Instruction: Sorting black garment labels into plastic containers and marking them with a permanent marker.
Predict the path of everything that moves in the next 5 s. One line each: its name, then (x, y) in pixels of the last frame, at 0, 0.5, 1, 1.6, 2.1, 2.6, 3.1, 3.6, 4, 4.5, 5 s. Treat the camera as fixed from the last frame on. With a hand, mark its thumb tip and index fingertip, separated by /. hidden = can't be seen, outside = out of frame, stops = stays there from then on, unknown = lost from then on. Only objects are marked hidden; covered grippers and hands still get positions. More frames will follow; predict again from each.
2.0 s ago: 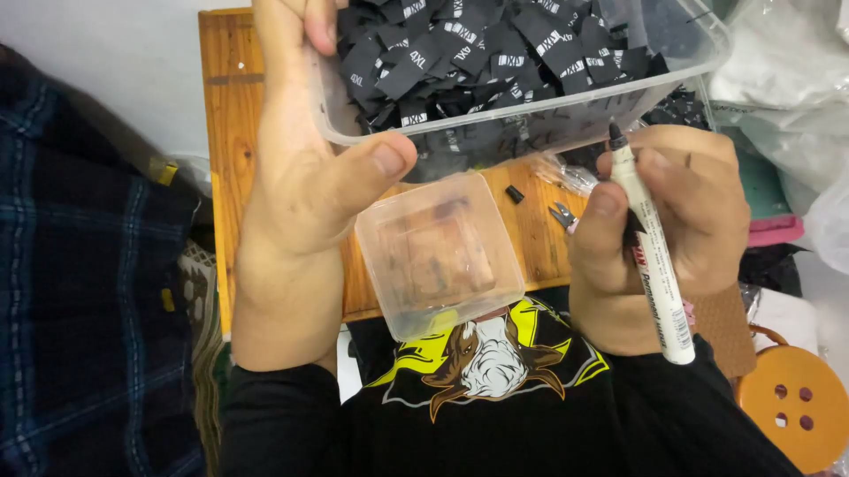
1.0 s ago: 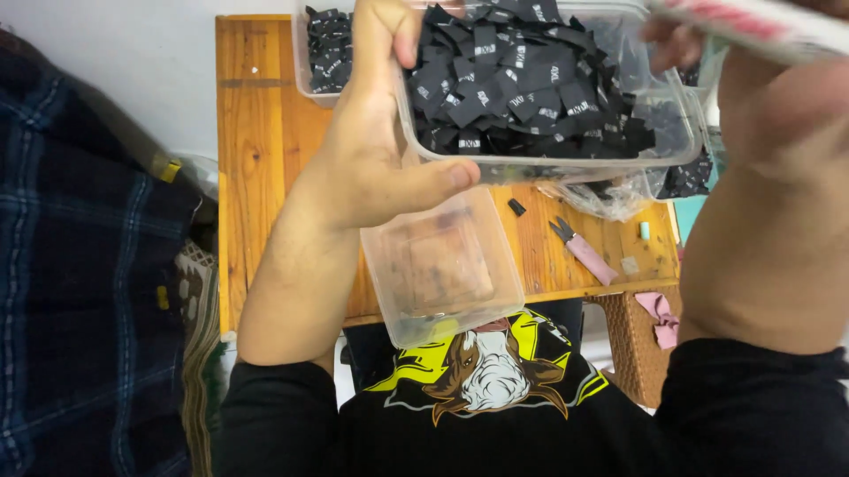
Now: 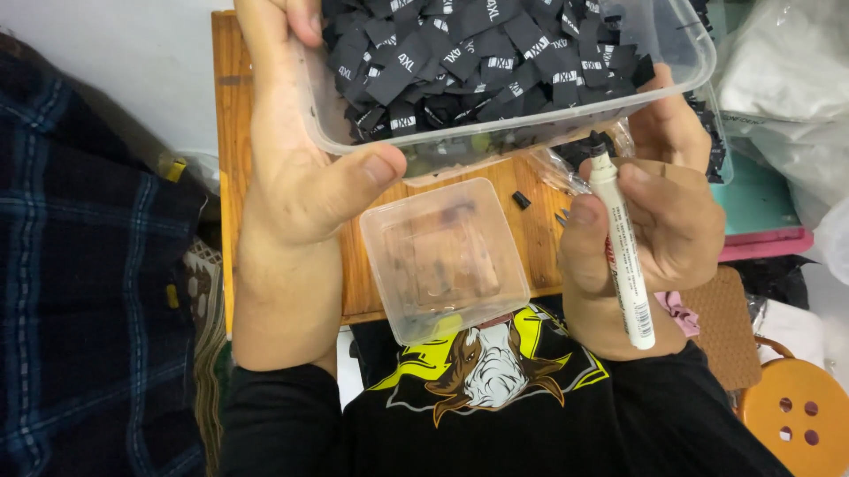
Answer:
clear tub of black 4XL labels: (504, 66) (510, 73) (502, 72) (492, 72) (489, 75) (489, 85) stops
white permanent marker: (622, 245) (622, 245) (617, 247) (634, 259) (627, 257) (623, 258) (621, 257) stops
left hand: (386, 148)/(316, 36) (400, 165)/(321, 45) (391, 167)/(314, 43) (376, 161)/(302, 42) (378, 164)/(305, 45) (383, 179)/(306, 52) (390, 173)/(315, 51) (388, 177)/(312, 51) (385, 178)/(310, 52) (388, 180)/(312, 50) (389, 181)/(317, 53)
right hand: (593, 197)/(623, 178) (596, 196)/(629, 174) (592, 192)/(619, 183) (610, 210)/(628, 199) (602, 208)/(630, 202) (599, 211)/(626, 205) (597, 213)/(626, 200) (594, 206)/(625, 194) (592, 204)/(616, 191) stops

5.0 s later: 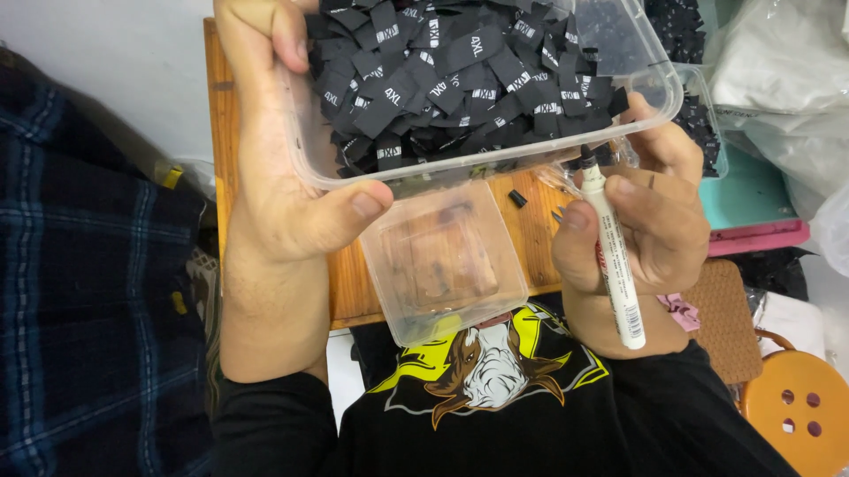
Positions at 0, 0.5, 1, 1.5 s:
clear tub of black 4XL labels: (478, 82) (472, 82) (465, 82) (454, 84)
left hand: (375, 185)/(298, 55) (367, 184)/(292, 55) (358, 179)/(280, 55) (340, 179)/(268, 54)

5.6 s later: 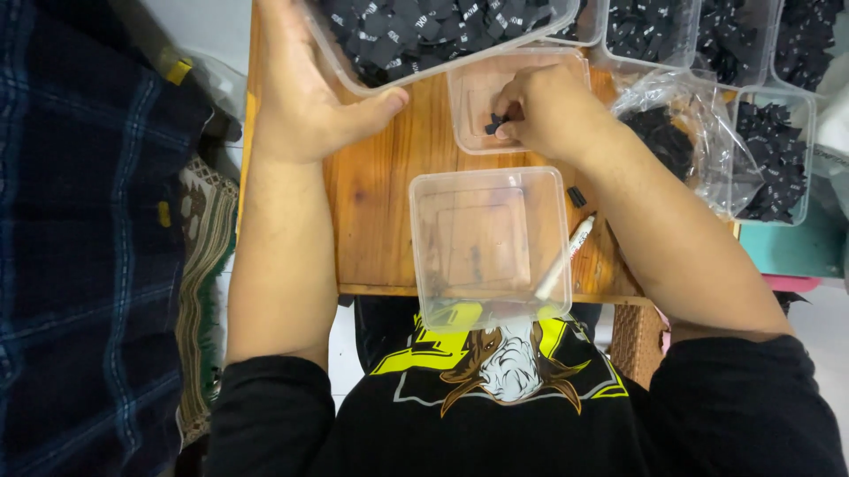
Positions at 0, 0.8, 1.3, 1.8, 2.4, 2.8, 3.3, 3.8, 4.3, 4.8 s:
clear tub of black 4XL labels: hidden (491, 38) (494, 51) outside outside outside outside outside outside outside
empty clear rectangular tub: (511, 102) (511, 102) (511, 102) (511, 102) (511, 102) (511, 102) (511, 102) (511, 102) (544, 112) (587, 96)
few black garment labels: (497, 123) (602, 71) (567, 53) hidden hidden hidden hidden hidden hidden hidden
right hand: (509, 133)/(502, 117) (607, 60)/(619, 72) (581, 51)/(583, 52) (644, 87)/(655, 48) (593, 209)/(606, 176) (588, 204)/(603, 178) (590, 207)/(598, 181) (576, 170)/(570, 135) (568, 151)/(572, 159) (633, 113)/(631, 108)

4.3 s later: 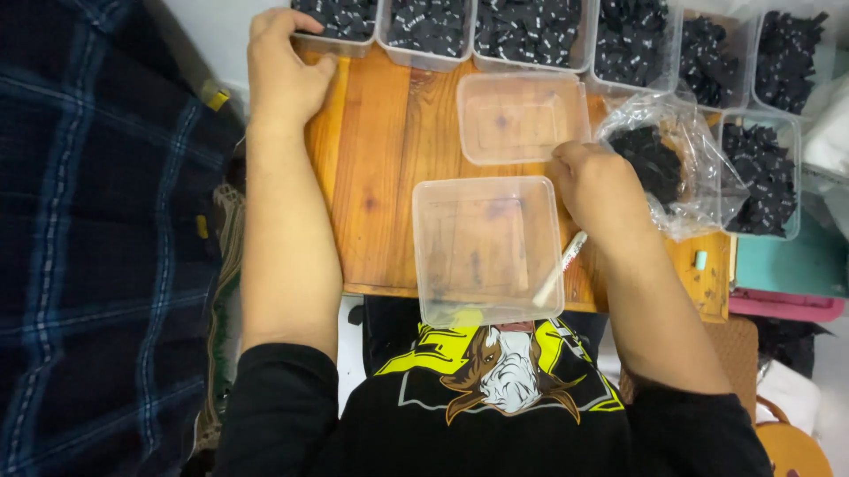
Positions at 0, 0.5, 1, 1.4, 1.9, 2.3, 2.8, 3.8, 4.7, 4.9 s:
clear tub of black 4XL labels: (336, 20) (308, 5) outside (315, 100) (346, 126) (324, 117) (319, 20) (350, 14) stops
white permanent marker: (561, 266) (561, 266) (561, 266) (561, 266) (561, 266) (561, 266) (561, 266) (570, 253) (582, 186) (635, 177)
empty clear rectangular tub: (523, 118) (539, 90) (376, 125) (336, 161) (336, 161) (319, 135) (321, 36) (340, 37) stops
left hand: (323, 58)/(318, 32) (289, 33)/(286, 30) (271, 47)/(265, 37) (291, 176)/(285, 170) (374, 196)/(333, 162) (351, 180)/(296, 132) (322, 82)/(275, 19) (311, 30)/outside (401, 79)/(408, 45) (477, 124)/(499, 114)
right hand: (560, 165)/(565, 173) (612, 125)/(609, 121) (445, 111)/(443, 109) (470, 113)/(448, 71) (563, 168)/(558, 134) (630, 220)/(637, 191) (614, 255)/(619, 234) (554, 255)/(562, 249) (569, 201)/(561, 188) (588, 187)/(594, 181)

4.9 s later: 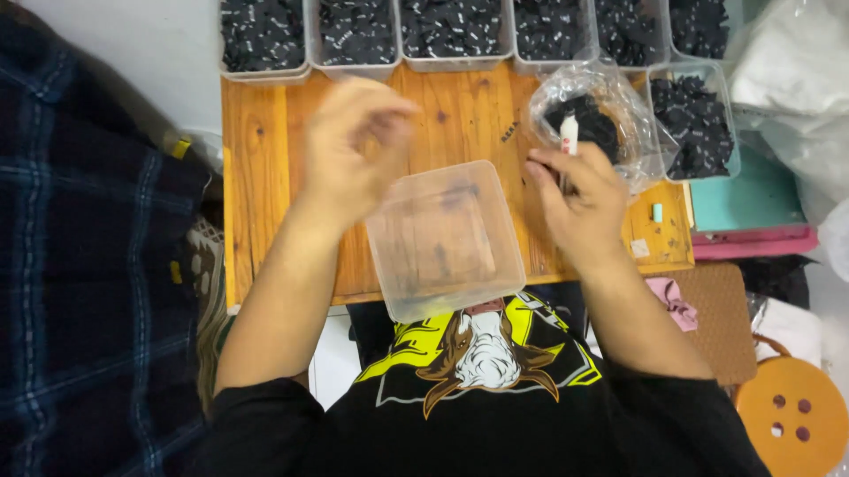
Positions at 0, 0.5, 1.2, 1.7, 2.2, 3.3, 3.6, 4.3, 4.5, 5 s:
white permanent marker: (568, 151) (509, 158) (509, 201) (493, 208) (466, 247) (563, 193) (532, 202) stops
black marker cap: hidden (441, 164) (454, 154) (443, 172) (415, 238) (530, 156) (502, 175) (498, 159) stops
clear rectangular label tub: (692, 122) (692, 122) (692, 122) (692, 122) (692, 122) (692, 122) (692, 122) (692, 122) (692, 118) (724, 128)
left hand: (404, 128)/(420, 115) (445, 159)/(455, 139) (450, 147)/(450, 128) (454, 180)/(448, 158) (446, 160)/(476, 194) (378, 109)/(386, 114) (340, 85)/(337, 94) (376, 114)/(379, 113) (381, 119)/(383, 123) (393, 126)/(394, 126)
right hand: (529, 168)/(532, 162) (480, 183)/(471, 176) (510, 207)/(512, 182) (488, 212)/(494, 193) (466, 248)/(464, 240) (564, 214)/(565, 192) (533, 218)/(528, 205) (719, 173)/(749, 170) (725, 160)/(740, 156) (767, 176)/(763, 189)

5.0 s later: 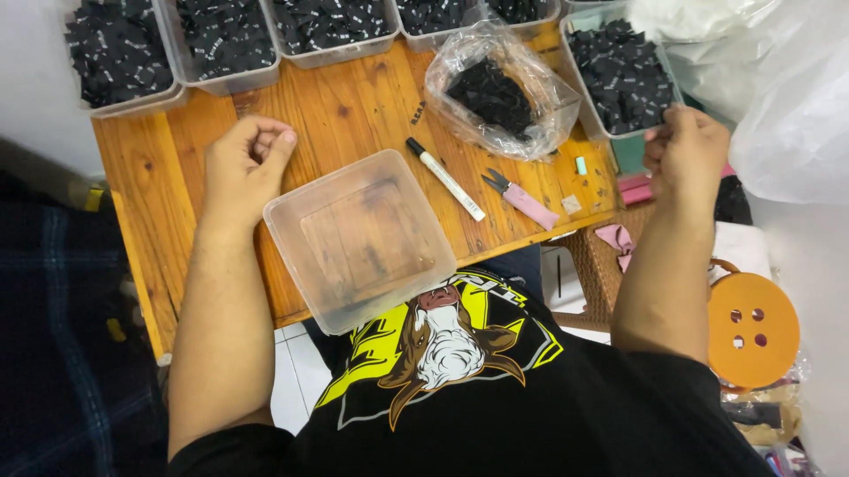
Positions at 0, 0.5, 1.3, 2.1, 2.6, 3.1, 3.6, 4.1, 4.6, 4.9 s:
clear rectangular label tub: (621, 73) (510, 108) (336, 206) (335, 210) (319, 213) (337, 193) (331, 216) (383, 154) (471, 119) (477, 126)
clear square container: (359, 240) (359, 240) (359, 240) (359, 240) (359, 240) (359, 240) (350, 216) (361, 203) stops
single black garment label: hidden hidden hidden hidden hidden hidden hidden (289, 225) (295, 231) (259, 210)
left hand: (291, 135)/(293, 135) (275, 124)/(281, 132) (246, 193)/(293, 157) (149, 217)/(211, 166) (229, 212)/(274, 159) (190, 205)/(265, 143) (309, 213)/(296, 156) (291, 238)/(289, 198) (287, 236)/(298, 232) (273, 213)/(265, 205)
right hand: (673, 111)/(672, 125) (607, 111)/(606, 103) (428, 226)/(430, 194) (419, 240)/(434, 199) (407, 246)/(421, 206) (409, 218)/(422, 189) (390, 245)/(392, 154) (423, 207)/(452, 93) (497, 156)/(510, 66) (521, 146)/(518, 76)

